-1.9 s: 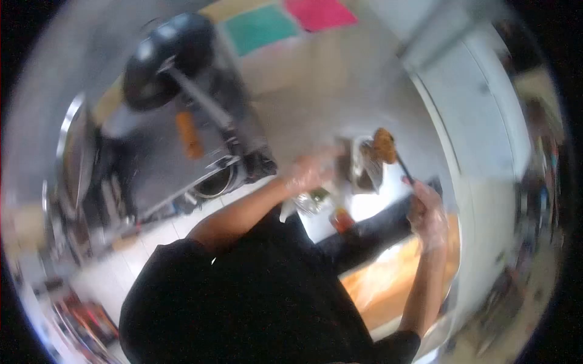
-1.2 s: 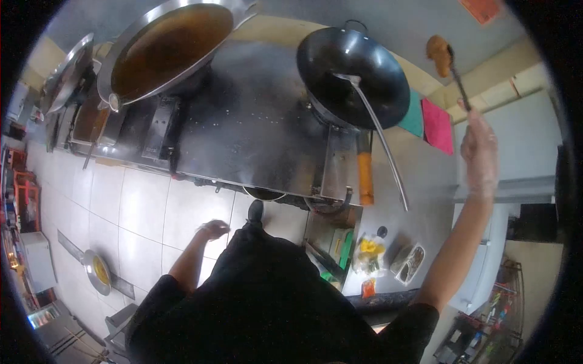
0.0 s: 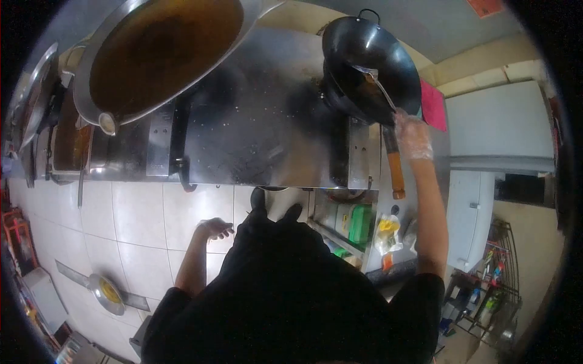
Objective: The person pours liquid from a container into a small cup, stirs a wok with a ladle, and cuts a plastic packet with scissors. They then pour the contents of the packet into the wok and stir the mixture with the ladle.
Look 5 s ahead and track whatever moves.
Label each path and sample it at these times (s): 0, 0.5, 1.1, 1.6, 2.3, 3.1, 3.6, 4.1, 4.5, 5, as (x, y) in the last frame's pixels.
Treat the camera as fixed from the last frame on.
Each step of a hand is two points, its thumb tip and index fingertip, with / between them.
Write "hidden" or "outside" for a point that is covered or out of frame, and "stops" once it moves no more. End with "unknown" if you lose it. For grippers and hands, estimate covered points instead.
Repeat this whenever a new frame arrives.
black spoon: (381, 96) (397, 90) (385, 88) (364, 69) (377, 76) (379, 78) (379, 72) (373, 60) (383, 64) (394, 64)
long steel wok ladle (spatula): (390, 103) (390, 103) (391, 108) (402, 107) (406, 113) (405, 112) (409, 107) (411, 118) (407, 128) (411, 128)
left hand: (232, 222)/(232, 230) (366, 133)/(372, 131) (371, 98)/(364, 92) (344, 80)/(344, 74) (360, 76)/(359, 72) (362, 81)/(364, 75) (355, 79)/(357, 71) (351, 71)/(356, 60) (359, 73)/(367, 60) (373, 70)/(379, 57)
right hand: (402, 121)/(402, 116) (405, 117)/(396, 120) (417, 154)/(423, 147) (424, 164)/(422, 162) (431, 174)/(431, 169) (430, 170)/(430, 162) (430, 168)/(430, 161) (429, 186)/(434, 171) (428, 190)/(431, 175) (427, 193)/(430, 179)

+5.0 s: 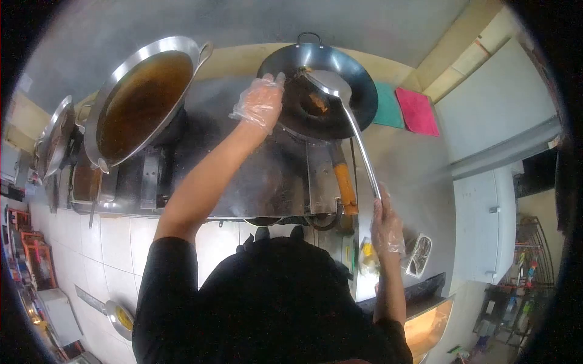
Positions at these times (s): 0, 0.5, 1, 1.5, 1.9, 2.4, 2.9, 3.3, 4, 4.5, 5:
black spoon: (295, 76) (309, 79) (303, 75) (305, 71) (307, 77) (306, 75) (300, 78) (302, 84) (298, 96) (293, 83) (293, 91)
long steel wok ladle (spatula): (358, 136) (355, 138) (366, 141) (363, 145) (372, 139) (361, 143) (383, 143) (371, 138) (371, 127) (379, 122) (379, 125)
left hand: (273, 90)/(279, 76) (294, 88)/(298, 78) (274, 88)/(288, 71) (277, 86)/(293, 69) (274, 88)/(290, 72) (278, 88)/(297, 71) (290, 87)/(288, 89) (290, 91)/(289, 90) (290, 99)/(282, 100) (277, 88)/(278, 88) (284, 84)/(280, 87)
right hand: (378, 201)/(383, 184) (369, 198)/(374, 185) (387, 210)/(391, 193) (380, 214)/(386, 196) (383, 206)/(388, 193) (380, 213)/(386, 198) (394, 211)/(400, 199) (399, 205)/(407, 190) (421, 185)/(421, 164) (418, 179)/(421, 159) (436, 170)/(431, 148)

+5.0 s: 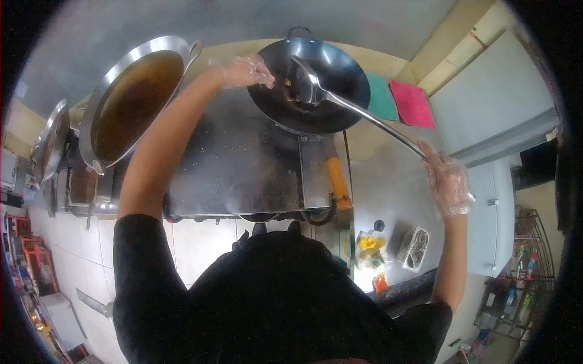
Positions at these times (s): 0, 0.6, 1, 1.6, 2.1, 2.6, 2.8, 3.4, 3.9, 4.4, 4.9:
black spoon: (281, 86) (283, 71) (294, 70) (291, 73) (290, 75) (287, 74) (292, 79) (297, 73) (284, 75) (280, 67) (283, 58)
long steel wok ladle (spatula): (369, 116) (387, 104) (367, 108) (365, 102) (359, 107) (377, 107) (383, 102) (393, 93) (379, 101) (370, 94) (360, 89)
left hand: (272, 79)/(269, 82) (273, 68)/(268, 67) (285, 72)/(276, 72) (283, 76)/(274, 78) (283, 73)/(276, 75) (281, 72)/(269, 77) (285, 75)/(279, 72) (284, 71)/(278, 70) (274, 72)/(269, 69) (273, 60)/(267, 67) (276, 58)/(271, 64)
right hand: (429, 162)/(424, 139) (433, 160)/(433, 137) (410, 164)/(412, 144) (409, 160)/(408, 138) (406, 162)/(407, 140) (443, 153)/(442, 130) (458, 147)/(453, 123) (455, 145)/(451, 120) (438, 152)/(434, 126) (424, 155)/(423, 130) (409, 155)/(410, 128)

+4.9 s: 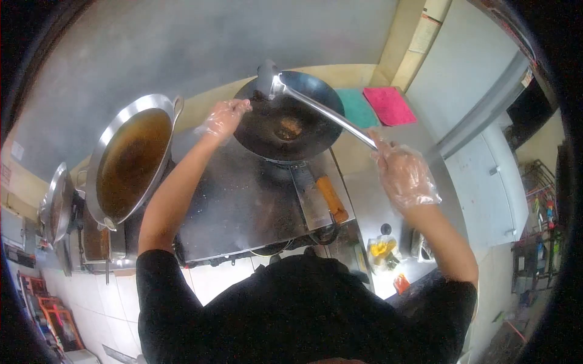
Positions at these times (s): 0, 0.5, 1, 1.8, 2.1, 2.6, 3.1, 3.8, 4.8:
black spoon: (255, 98) (248, 96) (246, 85) (329, 125) (434, 223) (428, 267) (427, 259) stops
long steel wok ladle (spatula): (323, 110) (342, 107) (328, 132) (340, 157) (340, 157) (340, 157) (340, 157) (340, 157) (335, 153)
left hand: (248, 100)/(246, 106) (239, 101)/(235, 104) (239, 98)/(236, 96) (337, 145)/(339, 144) (394, 247)/(399, 238) (408, 280)/(408, 277) (348, 253)/(347, 254) (314, 226)/(318, 225) (335, 281)/(334, 274)
right hand: (381, 155)/(376, 130) (392, 146)/(387, 122) (358, 159)/(359, 147) (336, 182)/(336, 192) (417, 263)/(410, 261) (441, 291)/(441, 291) (428, 274)/(438, 261) (421, 301)/(427, 292) (388, 216)/(390, 194)

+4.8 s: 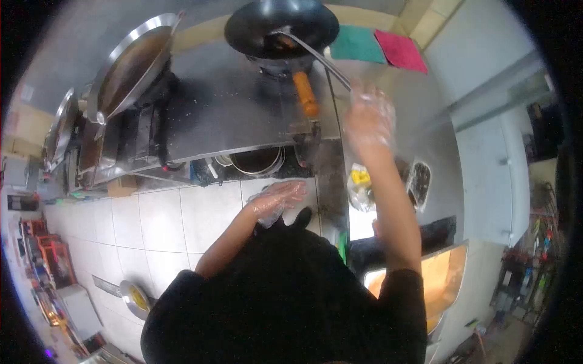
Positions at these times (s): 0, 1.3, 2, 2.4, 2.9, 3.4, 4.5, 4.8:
long steel wok ladle (spatula): (319, 57) (311, 34) (310, 56) (304, 52) (311, 62) (305, 53) (297, 52) (296, 47)
left hand: (297, 184)/(302, 182) (227, 180)/(230, 182) (232, 196)/(234, 198) stops
right hand: (358, 104)/(361, 80) (329, 51)/(324, 40) (325, 67)/(325, 55) (314, 69)/(313, 55) (316, 72)/(309, 55) (303, 69)/(299, 55) (303, 69)/(293, 52) (304, 73)/(296, 61)

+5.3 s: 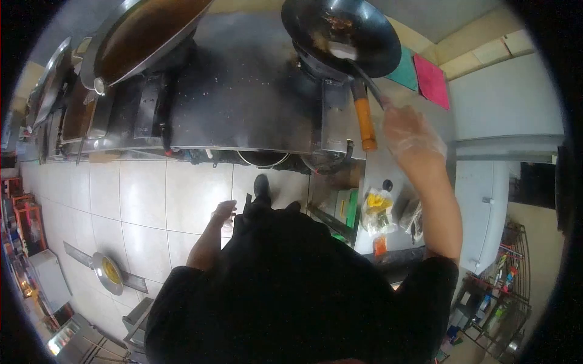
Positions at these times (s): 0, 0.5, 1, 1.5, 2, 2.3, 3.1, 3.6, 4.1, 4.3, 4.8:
long steel wok ladle (spatula): (366, 79) (357, 63) (396, 68) (378, 61) (363, 64) (367, 64) (354, 68) (382, 60) (379, 95) stops
left hand: (236, 199)/(236, 200) (237, 200)/(238, 200) (236, 198)/(237, 199) (235, 200)/(237, 200) (237, 198)/(238, 199) (237, 195)/(238, 196) (237, 198)/(237, 200) (235, 202)/(235, 203) (240, 196)/(241, 193) (256, 195)/(257, 194) (326, 156)/(324, 156)
right hand: (390, 109)/(383, 84) (387, 110)/(380, 84) (446, 94)/(432, 67) (408, 74)/(399, 58) (398, 108)/(385, 85) (387, 113)/(379, 87) (378, 115)/(377, 97) (413, 95)/(403, 90) (430, 129)/(420, 126) (453, 197)/(448, 191) (377, 260)/(376, 253)

